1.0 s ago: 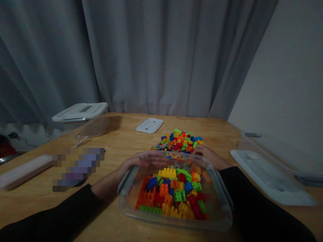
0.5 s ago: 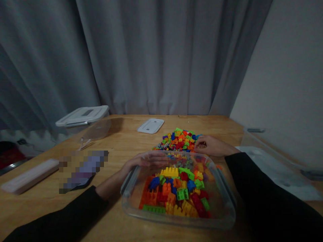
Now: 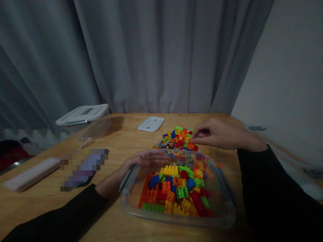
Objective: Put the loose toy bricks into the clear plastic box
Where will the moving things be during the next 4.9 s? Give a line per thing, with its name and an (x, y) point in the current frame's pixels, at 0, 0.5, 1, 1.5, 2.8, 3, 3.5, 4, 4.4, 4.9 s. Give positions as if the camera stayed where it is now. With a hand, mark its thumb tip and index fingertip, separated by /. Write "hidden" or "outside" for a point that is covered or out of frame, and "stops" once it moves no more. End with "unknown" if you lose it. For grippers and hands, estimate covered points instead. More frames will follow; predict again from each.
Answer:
small orange toy brick: (191, 146) (183, 164) (178, 173) (174, 176) (174, 178) (173, 178) (175, 181) stops
right hand: (192, 141)/(195, 145) (185, 159)/(186, 164) (182, 166)/(187, 171) (178, 168)/(178, 174) (177, 169)/(179, 175) (178, 170)/(180, 176) (176, 163)/(177, 167) (190, 136)/(193, 140) (196, 149)/(196, 150) (196, 151)/(195, 148)

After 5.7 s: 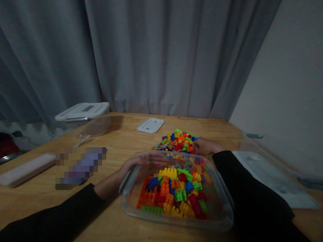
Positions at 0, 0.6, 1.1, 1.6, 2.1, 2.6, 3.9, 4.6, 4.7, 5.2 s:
small red toy brick: hidden hidden hidden hidden hidden hidden (192, 142) (185, 140) (184, 141) (169, 166)
right hand: (198, 155)/(195, 154) (198, 155)/(195, 154) (194, 154)/(193, 153) (195, 153)/(193, 152) (196, 153)/(193, 155) (196, 154)/(193, 154) (193, 156)/(193, 153) (185, 144)/(187, 140) (185, 145)/(187, 141) (176, 167)/(173, 169)

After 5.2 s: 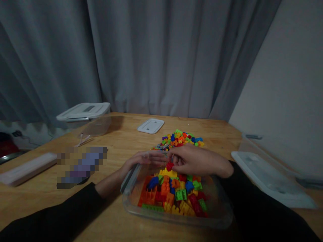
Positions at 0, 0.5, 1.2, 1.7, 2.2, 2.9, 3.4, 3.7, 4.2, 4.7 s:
small red toy brick: (170, 166) (158, 172) stops
right hand: (176, 167)/(174, 169) (166, 160)/(158, 156) (199, 145)/(198, 145) (204, 151)/(205, 153) unknown

